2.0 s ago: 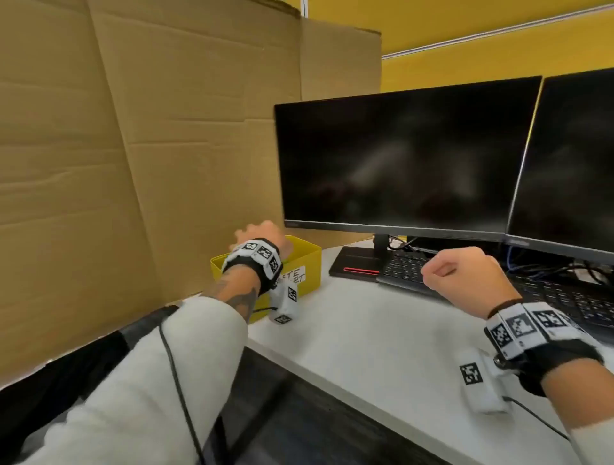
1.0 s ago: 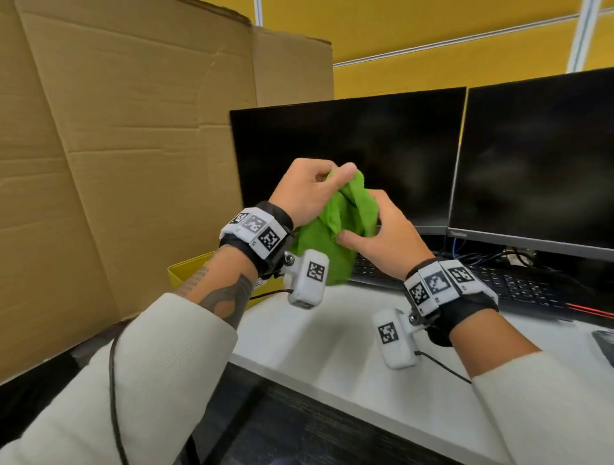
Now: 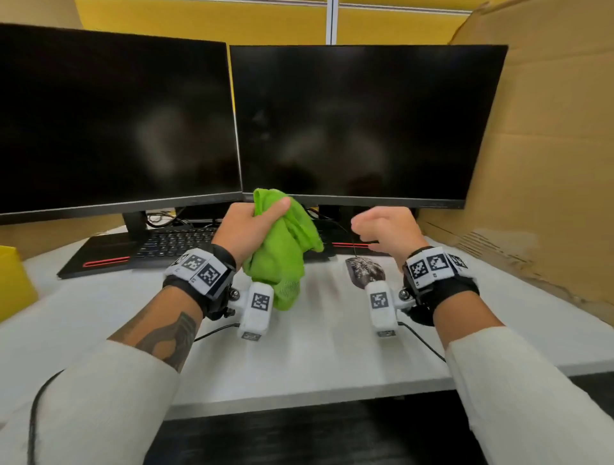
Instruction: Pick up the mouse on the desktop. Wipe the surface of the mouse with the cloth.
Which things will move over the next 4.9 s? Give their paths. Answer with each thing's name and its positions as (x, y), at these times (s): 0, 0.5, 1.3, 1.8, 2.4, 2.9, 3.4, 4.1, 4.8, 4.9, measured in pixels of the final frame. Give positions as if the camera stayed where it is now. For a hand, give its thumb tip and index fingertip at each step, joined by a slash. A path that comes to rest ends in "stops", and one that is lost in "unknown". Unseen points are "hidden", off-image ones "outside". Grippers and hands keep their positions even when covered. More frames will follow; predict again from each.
green cloth: (282, 245) (298, 246) (290, 252) (280, 259) (297, 246) (305, 225) (300, 230) (308, 232) (298, 242) (300, 242)
black wired mouse with red wheel: (365, 271) (366, 278) (287, 206) (270, 225) (261, 223) (266, 226) (271, 233) (269, 233) (267, 237) (264, 234)
left hand: (288, 200)/(289, 217) (301, 215)/(296, 212) (289, 203)/(301, 208) (271, 214)/(281, 215) (263, 220)/(268, 215) (271, 217)/(278, 214) (281, 247)/(276, 222) (277, 250)/(276, 215) (274, 254)/(278, 215) (270, 253)/(275, 214)
right hand: (355, 226)/(350, 222) (344, 277)/(364, 253) (274, 222)/(294, 182) (282, 225)/(297, 206) (303, 226)/(305, 220) (309, 205)/(311, 183) (298, 203)/(295, 185) (313, 207)/(306, 187) (290, 224)/(269, 213) (295, 223)/(275, 218)

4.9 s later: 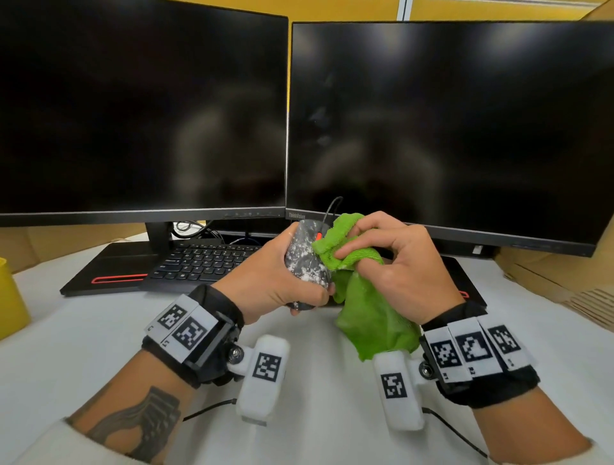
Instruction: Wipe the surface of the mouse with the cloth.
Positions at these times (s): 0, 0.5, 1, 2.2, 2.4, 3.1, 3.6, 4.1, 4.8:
black wired mouse with red wheel: (308, 263) (310, 264) (303, 248) (306, 261) (302, 259) (306, 268) stops
left hand: (323, 300)/(332, 245) (337, 301)/(337, 230) (333, 291)/(327, 231) (314, 209)/(329, 247) (288, 199)/(336, 245) (289, 198)/(347, 242) (287, 196)/(340, 246) (279, 198)/(320, 231) (283, 198)/(326, 234)
right hand: (360, 262)/(335, 254) (343, 264)/(325, 236) (365, 262)/(343, 255) (366, 240)/(355, 225) (351, 243)/(338, 235) (333, 266)/(324, 246) (359, 263)/(347, 256) (339, 270)/(332, 243) (359, 246)/(366, 235)

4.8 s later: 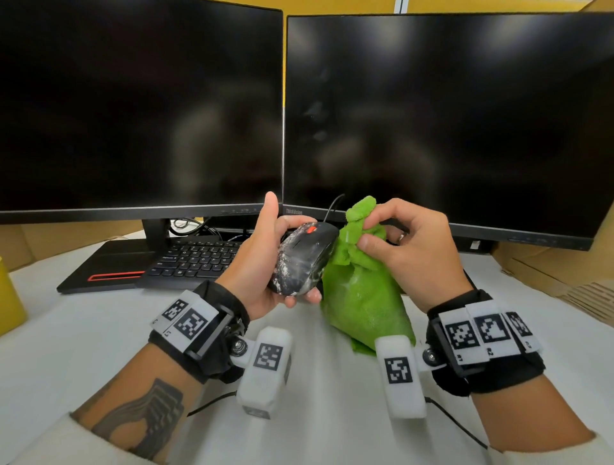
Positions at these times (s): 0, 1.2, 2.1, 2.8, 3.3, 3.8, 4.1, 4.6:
green cloth: (363, 283) (350, 295) (329, 308) (334, 314) (357, 299) (342, 309) (361, 304) (362, 308)
black wired mouse with red wheel: (303, 259) (298, 259) (295, 249) (301, 248) (312, 256) (304, 259) (316, 260) (316, 270)
left hand: (279, 193)/(323, 229) (278, 192)/(318, 224) (273, 191)/(311, 224) (277, 193)/(313, 225) (278, 192)/(322, 220) (282, 197)/(325, 224) (292, 198)/(332, 220) (304, 209)/(339, 229)
right hand: (356, 241)/(362, 229) (331, 263)/(339, 213) (304, 294)/(296, 266) (299, 303)/(294, 279) (349, 238)/(358, 234) (315, 270)/(308, 255) (354, 240)/(346, 227) (356, 244)/(337, 237)

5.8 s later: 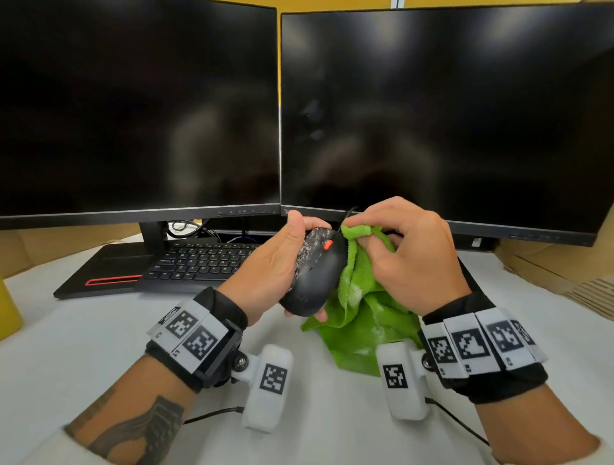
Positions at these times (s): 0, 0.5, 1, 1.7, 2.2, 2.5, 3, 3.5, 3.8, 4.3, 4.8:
green cloth: (365, 309) (363, 309) (355, 308) (345, 324) (360, 311) (354, 312) (352, 313) (354, 310) (354, 314) (357, 311) (340, 326)
black wired mouse with red wheel: (315, 271) (313, 269) (304, 262) (298, 255) (313, 268) (304, 263) (304, 257) (308, 263) (306, 265) (310, 266) (295, 250)
left hand: (302, 209)/(340, 231) (302, 211)/(338, 233) (276, 198)/(321, 233) (269, 201)/(307, 231) (288, 205)/(329, 239) (281, 200)/(322, 233) (275, 197)/(319, 226) (284, 200)/(325, 233) (283, 201)/(323, 236) (285, 199)/(325, 237) (263, 194)/(302, 222)
right hand: (363, 234)/(345, 224) (360, 238)/(342, 229) (339, 247)/(327, 235) (323, 287)/(305, 287) (353, 246)/(340, 238) (328, 258)/(326, 252) (332, 256)/(329, 250) (342, 240)/(341, 238) (336, 249)/(333, 250) (347, 240)/(345, 239) (307, 293)/(300, 278)

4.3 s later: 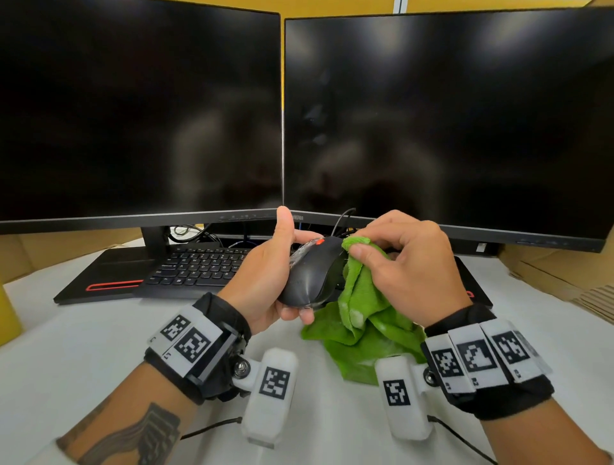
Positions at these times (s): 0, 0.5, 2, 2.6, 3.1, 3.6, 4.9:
green cloth: (362, 318) (344, 334) (328, 318) (322, 298) (324, 303) (318, 303) (319, 307)
black wired mouse with red wheel: (313, 272) (297, 256) (362, 233) (355, 247) (338, 241) (341, 252) (337, 256)
left hand: (288, 204)/(329, 242) (266, 199)/(305, 227) (319, 272)/(304, 287) (319, 249)/(328, 224) (318, 248)/(324, 229) (320, 259)/(325, 218) (316, 251)/(319, 222)
right hand: (351, 246)/(349, 245) (310, 300)/(303, 284) (370, 230)/(366, 241) (356, 236)/(348, 239) (335, 252)/(330, 248) (343, 246)/(339, 237) (335, 254)/(329, 242)

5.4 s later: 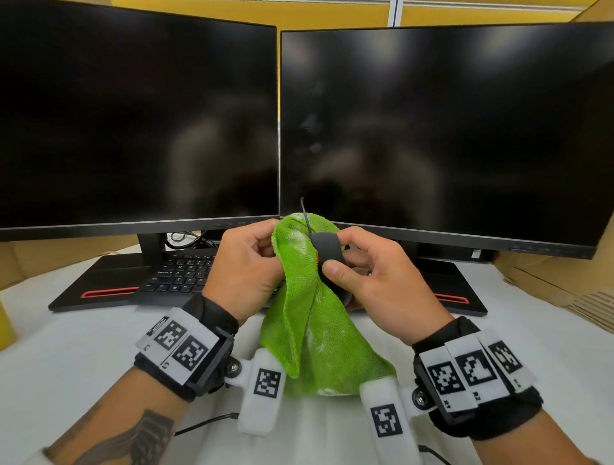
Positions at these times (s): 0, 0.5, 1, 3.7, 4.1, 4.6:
green cloth: (315, 314) (315, 310) (308, 309) (301, 298) (301, 299) (307, 308)
black wired mouse with red wheel: (330, 264) (331, 255) (329, 255) (336, 250) (332, 256) (335, 275)
left hand: (309, 258)/(311, 233) (310, 255)/(312, 225) (322, 257)/(312, 216) (275, 254)/(287, 253) (295, 225)/(311, 246) (300, 247)/(314, 246)
right hand: (324, 262)/(319, 251) (328, 252)/(318, 222) (334, 273)/(328, 218) (353, 242)/(323, 233) (344, 251)/(316, 235) (333, 261)/(307, 244)

